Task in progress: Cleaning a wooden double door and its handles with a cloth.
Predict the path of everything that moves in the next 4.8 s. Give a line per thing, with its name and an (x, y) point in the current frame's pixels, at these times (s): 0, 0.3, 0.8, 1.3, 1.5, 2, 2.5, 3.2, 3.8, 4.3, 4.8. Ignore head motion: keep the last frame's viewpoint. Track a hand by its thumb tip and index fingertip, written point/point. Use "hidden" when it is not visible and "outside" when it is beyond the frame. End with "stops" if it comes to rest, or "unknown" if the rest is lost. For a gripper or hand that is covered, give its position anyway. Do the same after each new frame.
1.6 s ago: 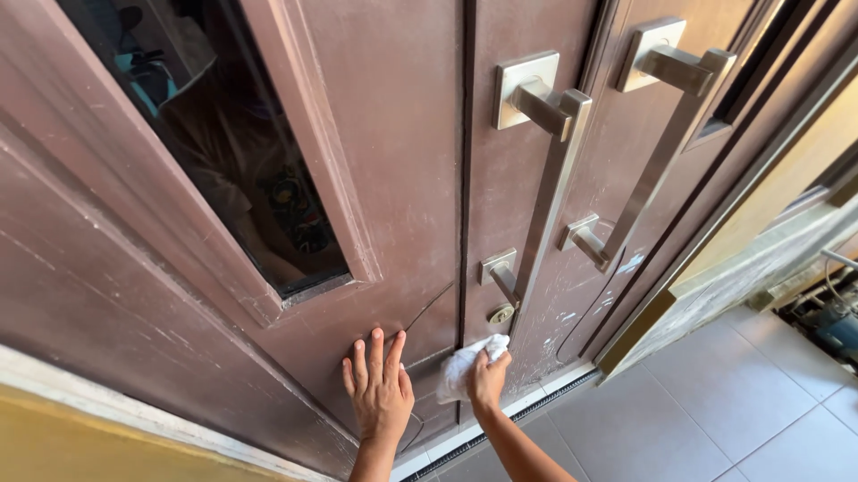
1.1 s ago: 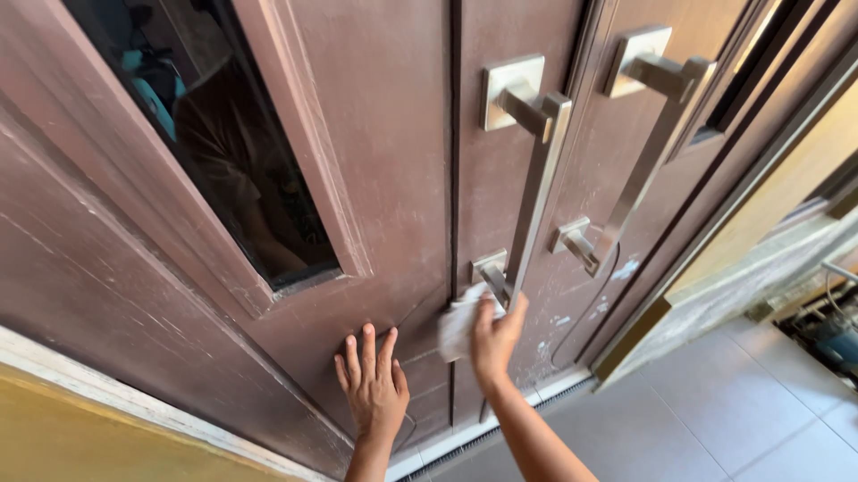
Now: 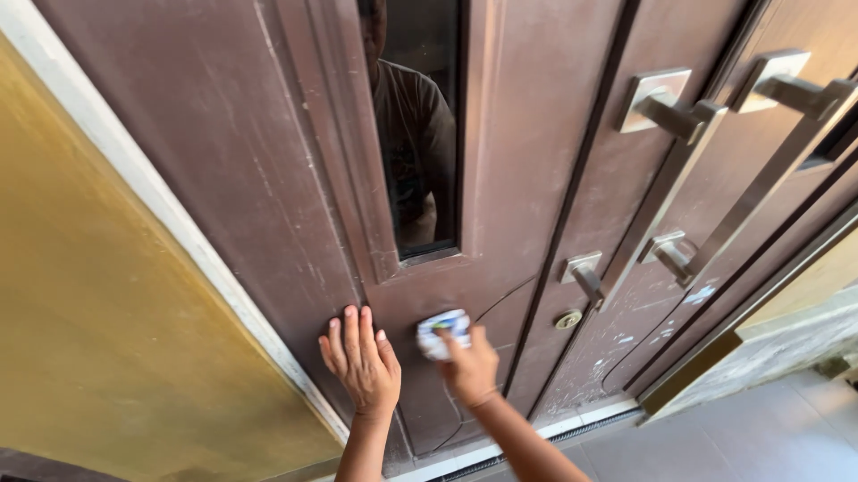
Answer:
white cloth with blue print: (442, 333) (509, 297) (459, 358) (474, 327) (481, 345) (451, 325) (490, 353) (470, 380) (439, 337) (438, 303) (512, 302)
left hand: (380, 333)/(365, 310) (367, 327)/(356, 307) (367, 326)/(361, 305) (364, 326)/(357, 303) (364, 326)/(356, 303) (359, 327)/(351, 303) (361, 319)/(356, 297) (365, 318)/(357, 295) (378, 315)/(359, 296) (376, 318)/(362, 297) (410, 323)/(400, 300)
right hand: (447, 354)/(444, 324) (497, 302)/(520, 281) (455, 374)/(460, 348) (461, 343)/(475, 320) (471, 358)/(485, 333) (438, 340)/(457, 317) (486, 355)/(509, 340) (471, 371)/(491, 361) (429, 354)/(441, 325) (431, 307)/(454, 288) (505, 301)/(532, 283)

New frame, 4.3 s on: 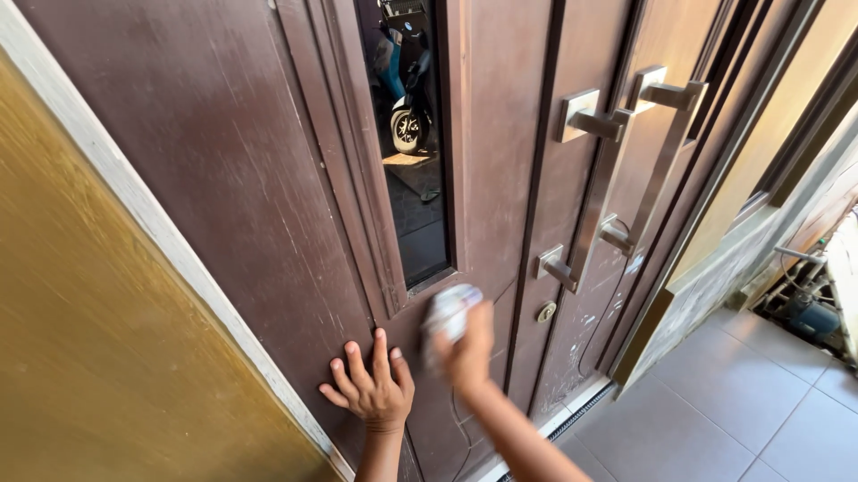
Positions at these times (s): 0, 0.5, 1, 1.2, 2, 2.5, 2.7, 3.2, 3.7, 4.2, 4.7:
white cloth with blue print: (448, 319) (508, 300) (510, 284) (524, 219) (503, 223) (537, 88) (527, 66) (632, 4) (624, 64) (632, 26) outside
left hand: (395, 350)/(377, 334) (429, 345)/(415, 325) (428, 329)/(405, 315) (430, 333)/(408, 318) (448, 323)/(416, 316) (525, 262)/(512, 239) (535, 226)/(525, 191) (564, 145)/(548, 96) (570, 119)/(554, 71) (571, 122)/(558, 72) (609, 103)/(595, 52)
right hand: (442, 325)/(459, 301) (502, 302)/(521, 279) (499, 298)/(516, 270) (511, 233)/(554, 205) (516, 239)/(533, 197) (527, 123)/(565, 61) (535, 98)/(555, 35) (621, 45)/outside (625, 83)/(646, 19) (630, 56)/outside outside

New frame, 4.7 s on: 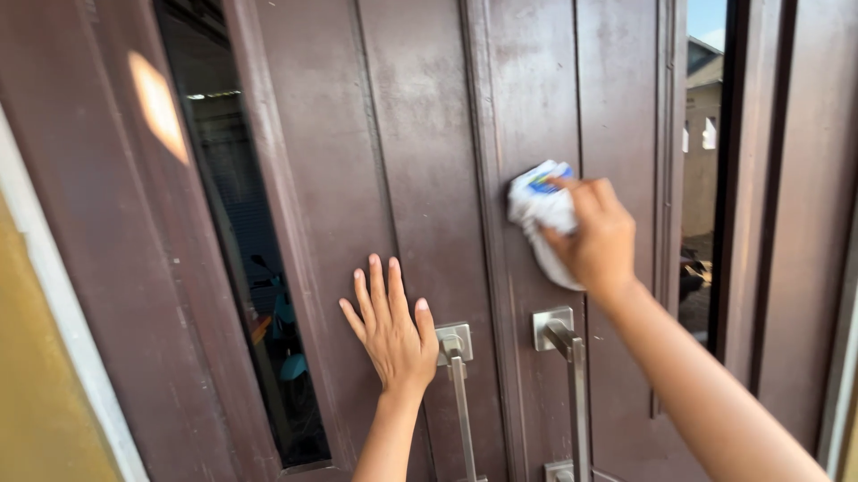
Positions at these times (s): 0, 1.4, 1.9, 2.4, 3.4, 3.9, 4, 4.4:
white cloth with blue print: (543, 205) (615, 346) (604, 293) (647, 331) (608, 407) (701, 435) (656, 438) (667, 435)
left hand: (420, 302)/(391, 261) (426, 307)/(416, 272) (508, 395)/(495, 357) (587, 394)/(558, 357) (589, 392)/(572, 374) stops
right hand: (545, 224)/(558, 181) (606, 355)/(630, 324) (601, 305)/(622, 276) (633, 340)/(660, 313) (600, 421)/(622, 387) (692, 432)/(727, 423) (648, 440)/(678, 422) (663, 441)/(688, 414)

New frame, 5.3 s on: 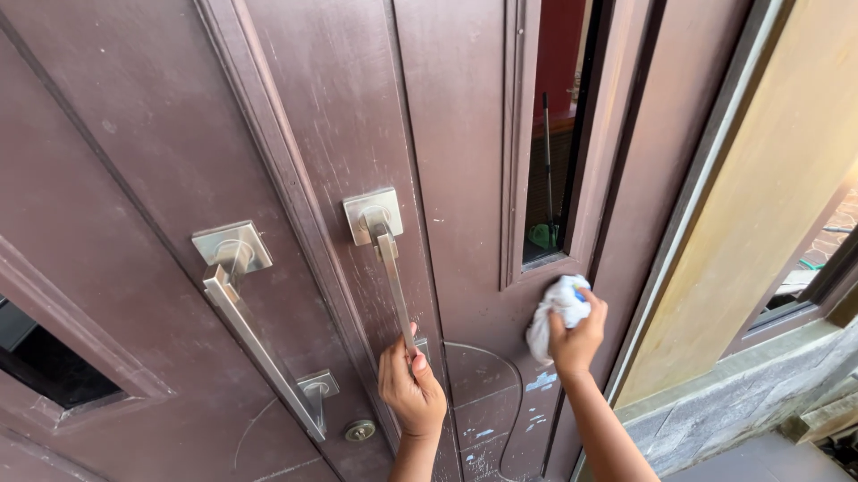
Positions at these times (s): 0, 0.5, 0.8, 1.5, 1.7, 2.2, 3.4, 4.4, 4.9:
white cloth with blue print: (560, 308) (460, 326) (509, 337) (490, 292) (455, 294) (498, 210) outside outside (172, 118)
left hand: (418, 351)/(410, 323) (419, 353)/(411, 325) (419, 352)/(413, 329) (422, 357)/(417, 338) (421, 354)/(416, 336) (423, 358)/(418, 339) (414, 318)/(414, 305) (415, 335)/(407, 314) (217, 374)/(183, 364)
right hand: (548, 312)/(572, 291) (452, 342)/(470, 311) (498, 340)/(524, 319) (481, 301)/(501, 271) (447, 307)/(465, 274) (484, 213)/(511, 178) outside outside (173, 133)/(171, 65)

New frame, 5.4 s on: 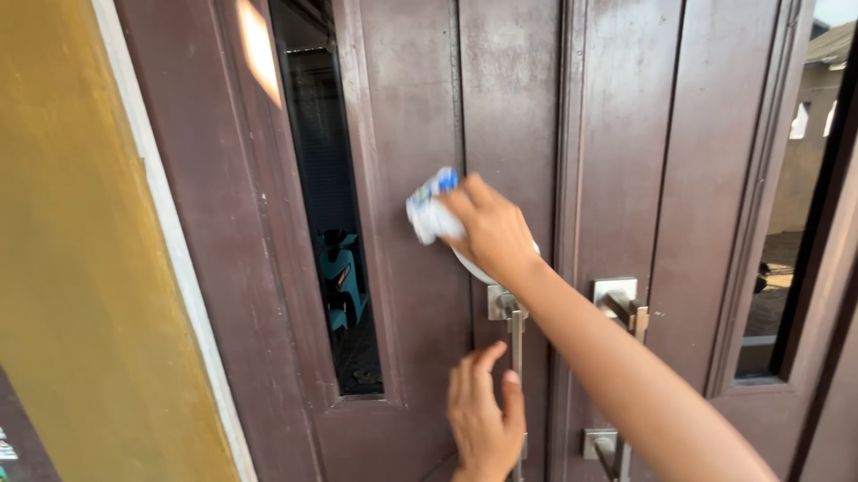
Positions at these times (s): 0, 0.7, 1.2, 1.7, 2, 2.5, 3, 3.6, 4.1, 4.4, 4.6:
white cloth with blue print: (436, 210) (381, 244) (407, 319) (404, 355) (437, 432) (405, 398) (445, 415) (532, 340) (538, 364) (537, 356) (536, 448)
left hand: (507, 372)/(496, 344) (506, 425)/(500, 381) outside outside outside (407, 452)/(405, 441) (435, 445)/(421, 428) (493, 441)/(486, 411) (503, 438)/(505, 429) stops
right hand: (448, 228)/(447, 189) (392, 266)/(388, 224) (424, 340)/(412, 312) (424, 385)/(407, 353) (448, 448)/(431, 423) (412, 418)/(410, 388) (474, 408)/(449, 402) (524, 346)/(545, 329) (523, 377)/(542, 358) (521, 367)/(538, 347) (523, 462)/(534, 438)

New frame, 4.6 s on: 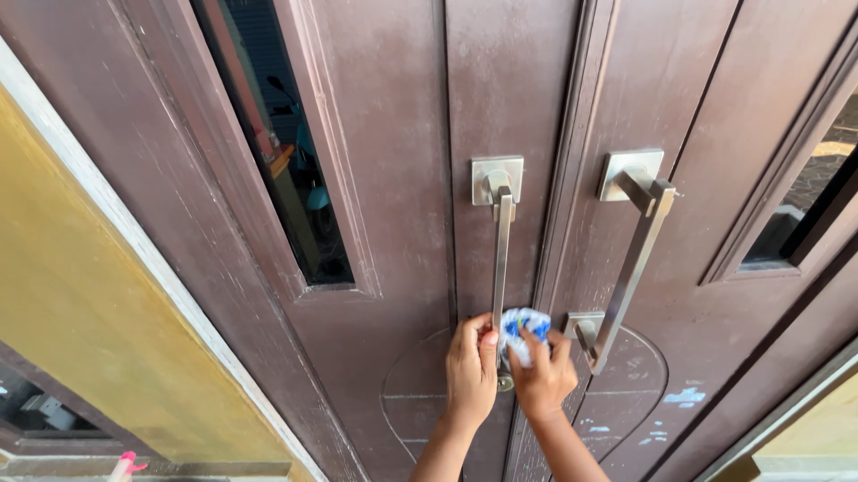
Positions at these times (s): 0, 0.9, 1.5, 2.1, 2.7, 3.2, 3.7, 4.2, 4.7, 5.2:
white cloth with blue print: (523, 335) (510, 295) (515, 257) (541, 358) (517, 209) (514, 250) (599, 284) (633, 310) (648, 259) (616, 348)
left hand: (491, 330)/(491, 319) (489, 343)/(491, 334) (448, 350)/(447, 332) (486, 333)/(490, 304) (493, 331)/(493, 300) (494, 334)/(494, 305) (496, 336)/(491, 304) (509, 340)/(484, 307) (512, 341)/(481, 307) (516, 341)/(482, 309)
right hand: (509, 346)/(522, 326) (494, 294)/(522, 251) (494, 253)/(525, 216) (523, 365)/(550, 336) (512, 211)/(533, 170) (507, 243)/(530, 212) (589, 290)/(627, 256) (626, 313)/(660, 280) (650, 262)/(672, 225) (613, 346)/(635, 320)

